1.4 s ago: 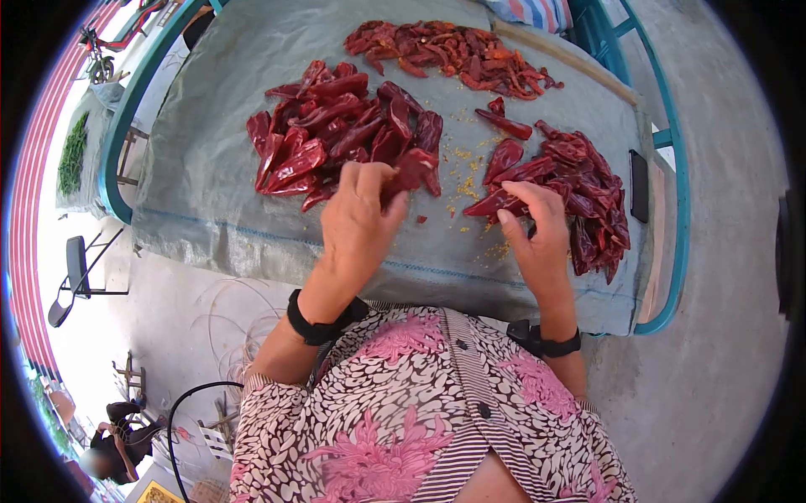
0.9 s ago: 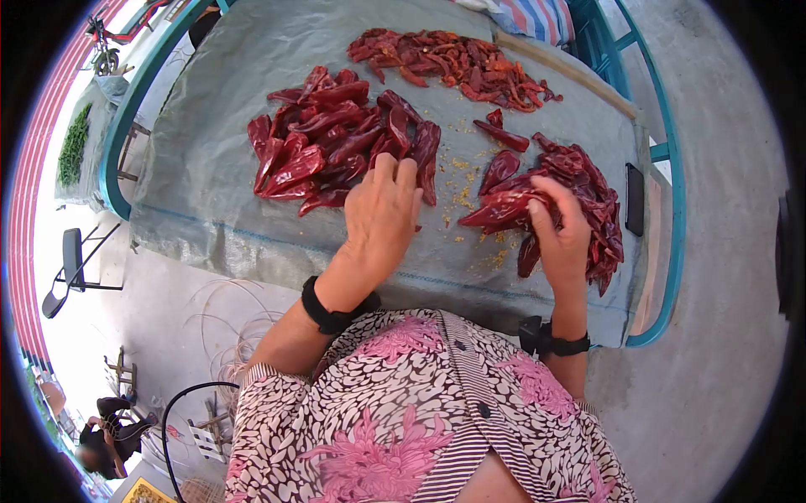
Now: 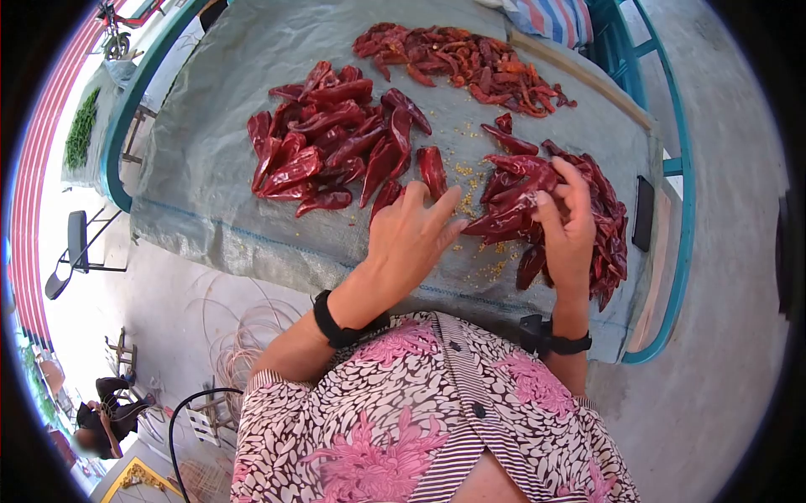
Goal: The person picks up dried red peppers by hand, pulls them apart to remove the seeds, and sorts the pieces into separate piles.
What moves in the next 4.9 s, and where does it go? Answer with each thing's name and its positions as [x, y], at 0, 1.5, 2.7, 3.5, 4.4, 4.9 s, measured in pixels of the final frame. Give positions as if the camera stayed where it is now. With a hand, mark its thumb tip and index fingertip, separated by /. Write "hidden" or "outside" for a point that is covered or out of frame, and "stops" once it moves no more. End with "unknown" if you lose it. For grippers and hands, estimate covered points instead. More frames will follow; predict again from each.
dried red pepper: [432, 170] [454, 234] hidden hidden hidden hidden
pointed dried red pepper: [401, 128] [401, 128] [486, 183] [465, 167] stops
round dried red pepper: hidden hidden hidden hidden [490, 203] [508, 213]
dried red pepper: [379, 169] [379, 169] [379, 169] [425, 179] hidden hidden
left hand: [459, 225]/[454, 196] [446, 247]/[447, 211] [445, 217]/[465, 201] [412, 189]/[414, 158] [451, 240]/[479, 223] [392, 189]/[393, 166]
right hand: [542, 196]/[552, 164] [459, 237]/[458, 214] [515, 200]/[521, 173] [501, 208]/[510, 176] [499, 205]/[498, 183] [529, 206]/[530, 191]

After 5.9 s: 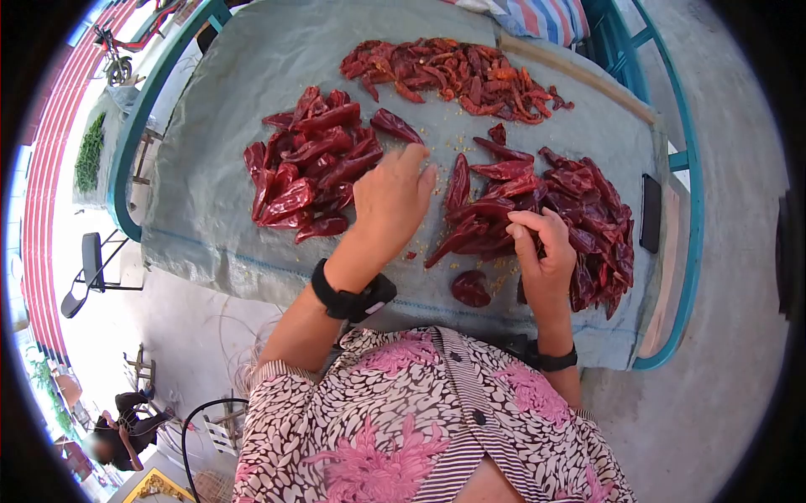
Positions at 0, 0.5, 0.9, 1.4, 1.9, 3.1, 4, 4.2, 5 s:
dark tapered dried pepper: [395, 126] [417, 119] [498, 215] hidden hidden hidden hidden hidden hidden
long dried red pepper: [356, 165] [356, 165] [356, 165] [373, 154] [498, 240] hidden hidden hidden hidden
slim dried red pepper: hidden hidden hidden [408, 216] [408, 216] [410, 199] stops
left hand: [432, 178]/[422, 152] [433, 168]/[429, 143] [459, 251]/[480, 234] [375, 191]/[369, 162] [454, 251]/[467, 234] [389, 205]/[384, 192] [345, 169]/[343, 138] [346, 162]/[347, 140] [383, 177]/[383, 162]
right hand: [516, 228]/[514, 216] [510, 230]/[507, 216] [511, 219]/[530, 179] [531, 235]/[540, 214] [512, 251]/[541, 213] [472, 209]/[473, 186] [450, 199]/[447, 176] stops

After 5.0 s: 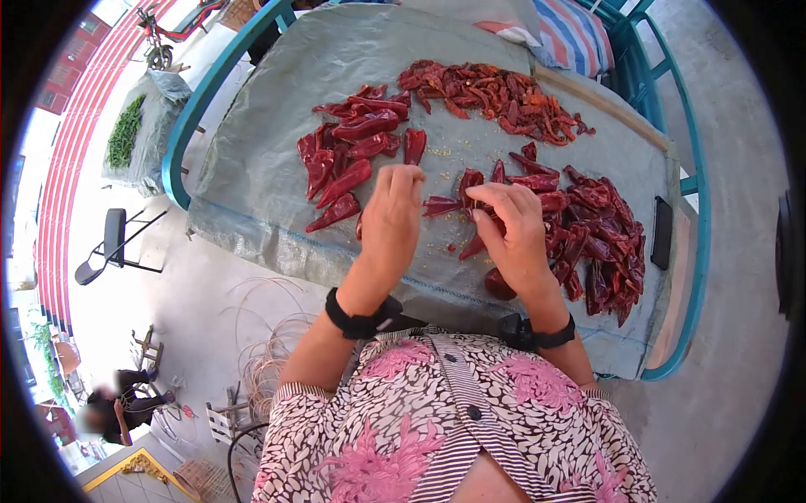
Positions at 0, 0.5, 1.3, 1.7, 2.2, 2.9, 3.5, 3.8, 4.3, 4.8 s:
short dried red pepper: [413, 147] [413, 147] [413, 147] [413, 147] [425, 152] [471, 162] [469, 170] stops
curved dried red pepper: [361, 226] [372, 209] hidden hidden hidden hidden hidden hidden hidden hidden
dried red pepper: [334, 213] [334, 213] [335, 212] [458, 218] [482, 199] hidden hidden hidden hidden hidden
glossy bright red pepper: [345, 181] [345, 181] [345, 181] [345, 181] [345, 181] [345, 181] [352, 200] [467, 212] [489, 218] [481, 240]
dried red pepper: hidden hidden hidden [358, 175] [358, 175] [358, 175] [358, 175] [358, 175] [366, 182] [474, 207]
left hand: [415, 186]/[417, 171] [366, 221]/[357, 202] [336, 226]/[325, 209] [450, 232]/[445, 204] [422, 193]/[422, 180] [444, 198]/[462, 183] [352, 211]/[358, 193] [447, 231]/[449, 213] [352, 198]/[353, 178] [463, 226]/[468, 197]
right hand: [480, 213]/[474, 193] [491, 205]/[493, 186] [487, 213]/[490, 189] [465, 222]/[464, 198] [506, 202]/[505, 183] [493, 203]/[489, 184] [493, 203]/[489, 189] [471, 224]/[471, 199] [507, 201]/[506, 182] [475, 220]/[477, 193]

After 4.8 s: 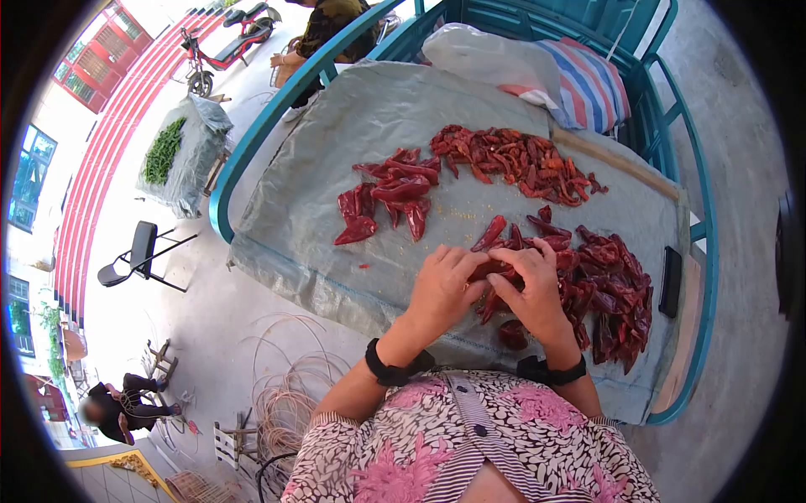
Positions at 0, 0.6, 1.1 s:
dried red pepper: [491, 267] [503, 253] hidden
dried red pepper: [416, 220] [428, 226] [511, 252]
left hand: [481, 283]/[486, 258] [430, 245]/[433, 240] [420, 229]/[435, 213]
right hand: [492, 278]/[495, 255] [514, 263]/[517, 242] [523, 260]/[528, 241]

